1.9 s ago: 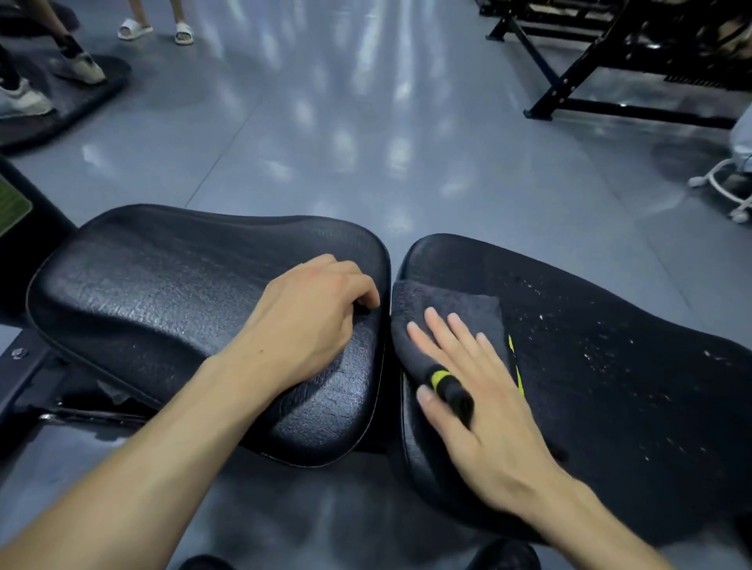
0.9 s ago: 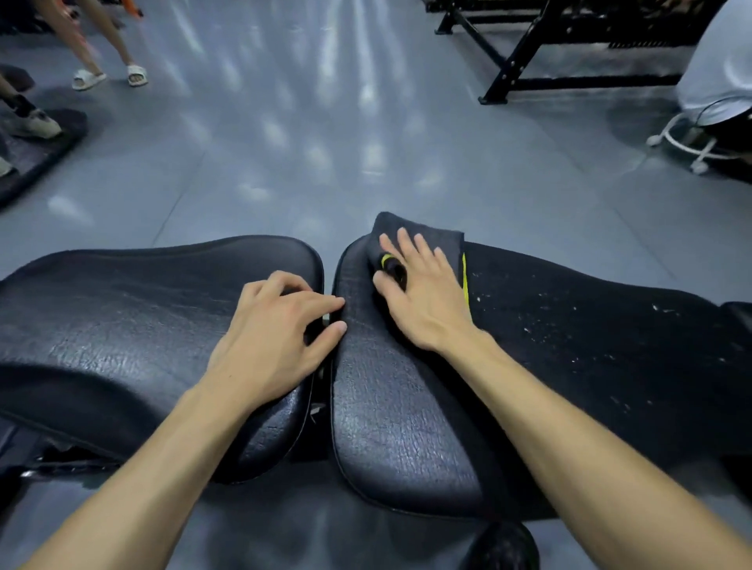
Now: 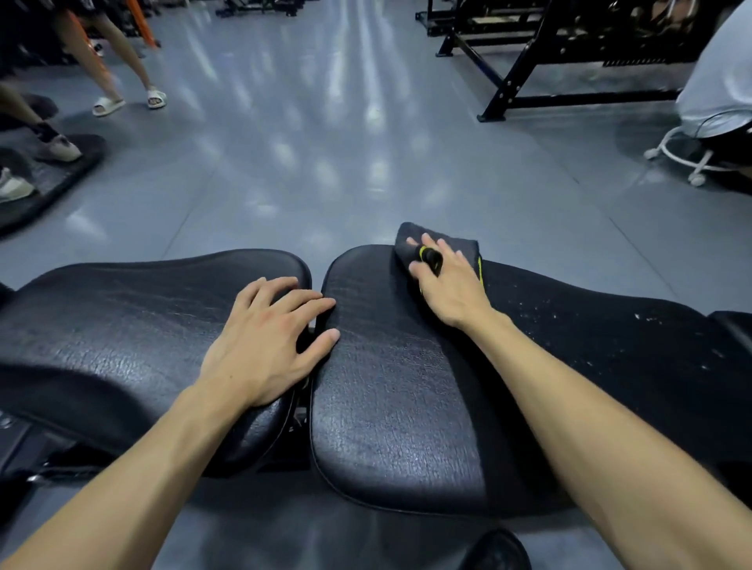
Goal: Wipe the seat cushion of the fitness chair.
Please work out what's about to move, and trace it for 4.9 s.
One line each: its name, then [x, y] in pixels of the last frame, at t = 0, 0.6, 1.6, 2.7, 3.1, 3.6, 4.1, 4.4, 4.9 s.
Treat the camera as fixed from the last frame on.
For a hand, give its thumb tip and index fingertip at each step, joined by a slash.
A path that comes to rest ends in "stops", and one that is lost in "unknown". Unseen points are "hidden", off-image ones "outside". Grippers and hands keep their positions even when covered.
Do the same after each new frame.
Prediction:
dark grey and yellow cleaning cloth: [439, 259] [451, 272] [498, 385] outside [611, 495] [601, 440] [622, 510] [603, 410] [561, 342]
left hand: [333, 332]/[326, 306] [334, 331]/[328, 305] [335, 336]/[328, 306] [382, 384]/[381, 362] [407, 398]/[405, 371] [408, 390]/[409, 364] [431, 404]/[412, 368] [428, 397]/[414, 366] [425, 389]/[415, 360]
right hand: [412, 261]/[413, 236] [419, 266]/[424, 239] [480, 401]/[458, 350] outside [554, 506]/[542, 438] [575, 438]/[539, 383] [598, 547]/[545, 463] [561, 404]/[545, 358] [527, 335]/[510, 298]

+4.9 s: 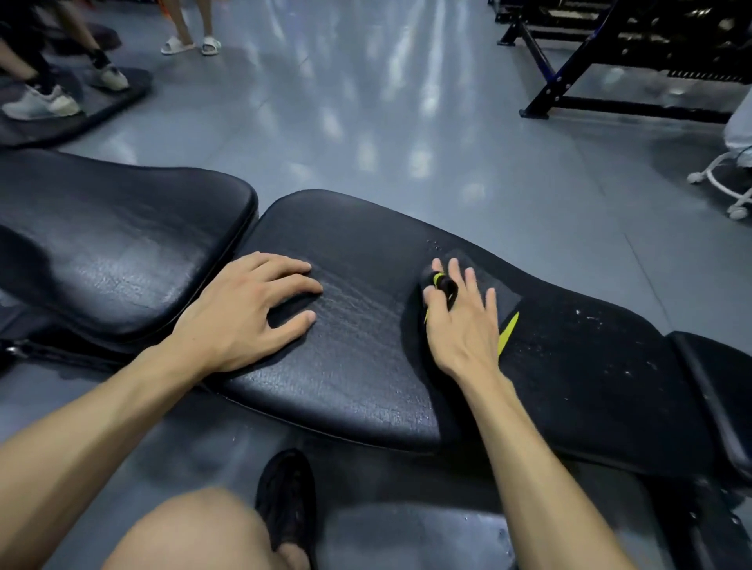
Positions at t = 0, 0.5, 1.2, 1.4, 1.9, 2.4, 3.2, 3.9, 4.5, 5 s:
dark grey and yellow cleaning cloth: [468, 306] [471, 301] [453, 282] [445, 297] [428, 254] [427, 246] [380, 264] [482, 254] [484, 266] [536, 357]
left hand: [311, 313]/[317, 290] [311, 312]/[317, 289] [310, 310]/[317, 284] [313, 312]/[319, 287] [307, 310]/[312, 284] [311, 308]/[315, 282] [309, 300]/[310, 273] [308, 300]/[311, 272] [306, 296]/[313, 274] [307, 300]/[308, 279]
right hand: [431, 289]/[435, 258] [433, 280]/[438, 253] [426, 260]/[416, 235] [407, 282]/[398, 251] [387, 243]/[387, 219] [387, 232]/[387, 210] [351, 261]/[325, 243] [448, 238]/[447, 219] [471, 259]/[462, 241] [528, 359]/[502, 327]

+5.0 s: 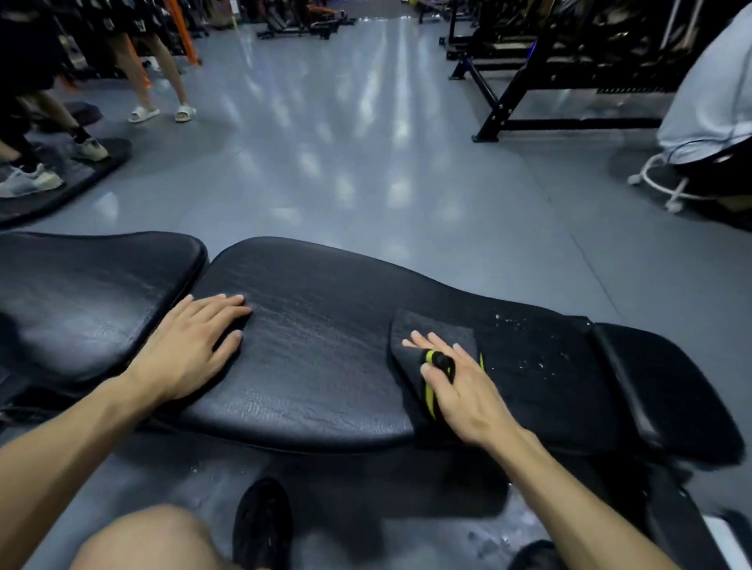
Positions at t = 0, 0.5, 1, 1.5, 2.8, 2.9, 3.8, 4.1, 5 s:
dark grey and yellow cleaning cloth: [435, 360] [550, 423] [509, 438] [546, 437] [486, 330] [480, 306] [519, 314] [501, 342] [573, 392]
left hand: [237, 334]/[244, 316] [365, 389]/[379, 371] [395, 415]/[409, 402] [407, 409]/[421, 399] [403, 335]/[411, 326] [403, 335]/[411, 327] [405, 335]/[416, 333] [405, 335]/[415, 333] [424, 336]/[438, 330]
right hand: [426, 362]/[407, 337] [536, 425]/[511, 395] [482, 433]/[462, 399] [526, 429]/[508, 397] [457, 323]/[452, 297] [449, 290]/[450, 272] [504, 298]/[499, 289] [494, 346]/[475, 324] [550, 403]/[538, 370]

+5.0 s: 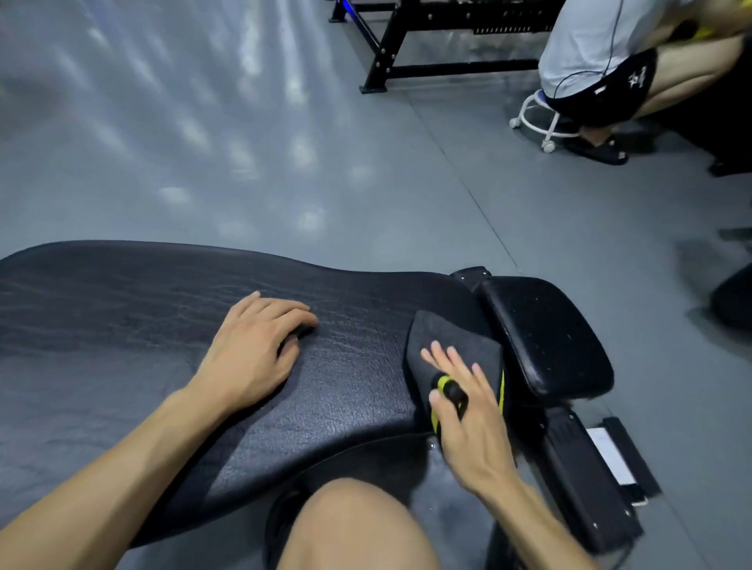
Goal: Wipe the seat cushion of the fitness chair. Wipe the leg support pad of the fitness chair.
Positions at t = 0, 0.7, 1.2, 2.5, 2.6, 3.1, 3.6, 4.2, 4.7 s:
dark grey and yellow cleaning cloth: [456, 370] [501, 402] [461, 410] [637, 414] outside [704, 462] [623, 375] [585, 373] [567, 380]
left hand: [288, 340]/[309, 326] [348, 344]/[363, 330] [350, 345]/[365, 331] [352, 391]/[387, 380] [385, 391]/[420, 380] [458, 373]/[473, 372] [461, 332]/[470, 327] stops
right hand: [434, 390]/[421, 351] [488, 419]/[470, 375] [434, 453]/[417, 396] [728, 392]/[652, 376] outside [748, 432]/[696, 439] [642, 362]/[616, 373] [570, 385]/[552, 359] [551, 398]/[531, 368]

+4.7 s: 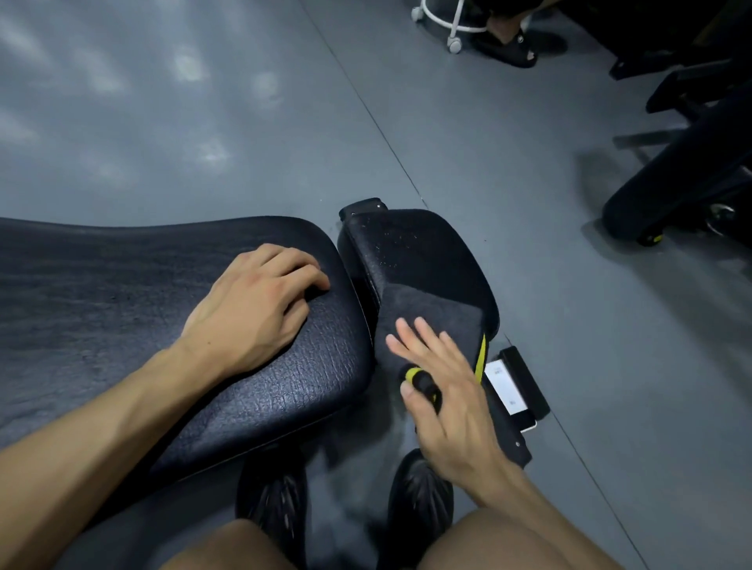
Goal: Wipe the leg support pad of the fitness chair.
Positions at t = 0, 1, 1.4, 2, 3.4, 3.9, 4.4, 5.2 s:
dark grey and yellow cleaning cloth: [431, 347] [402, 296] [382, 248] [423, 220] [387, 263] [409, 269] [479, 335] [450, 330]
right hand: [409, 375]/[391, 335] [372, 322]/[362, 281] [347, 262]/[342, 232] [407, 195]/[407, 216] [341, 254]/[338, 216] [372, 274]/[361, 241] [432, 337]/[452, 295] [404, 334]/[412, 285]

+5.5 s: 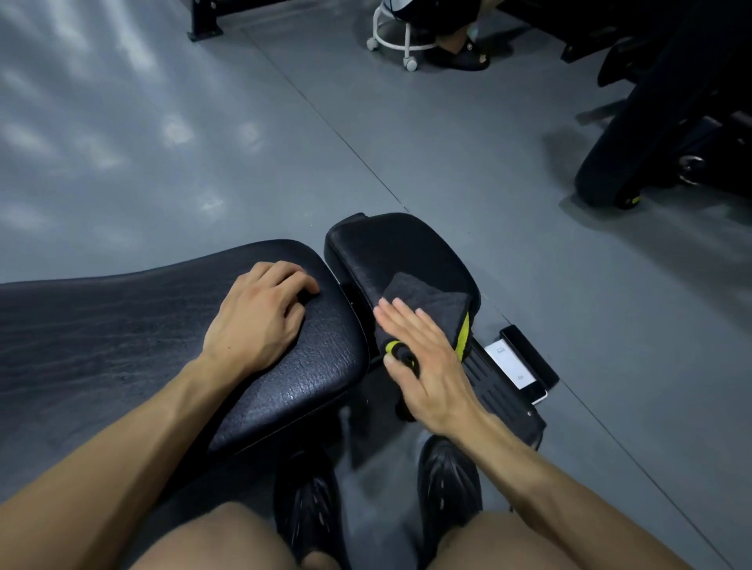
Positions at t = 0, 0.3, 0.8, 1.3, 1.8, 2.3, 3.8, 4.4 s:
dark grey and yellow cleaning cloth: [423, 327] [458, 402] [398, 426] [427, 356] [436, 344] [466, 331] [422, 224] [364, 215]
right hand: [387, 350]/[379, 307] [473, 364]/[433, 349] [424, 371]/[384, 380] [479, 321]/[453, 316] [474, 309]/[458, 314] [492, 286]/[476, 297] [390, 195]/[397, 214] [322, 216]/[345, 225]

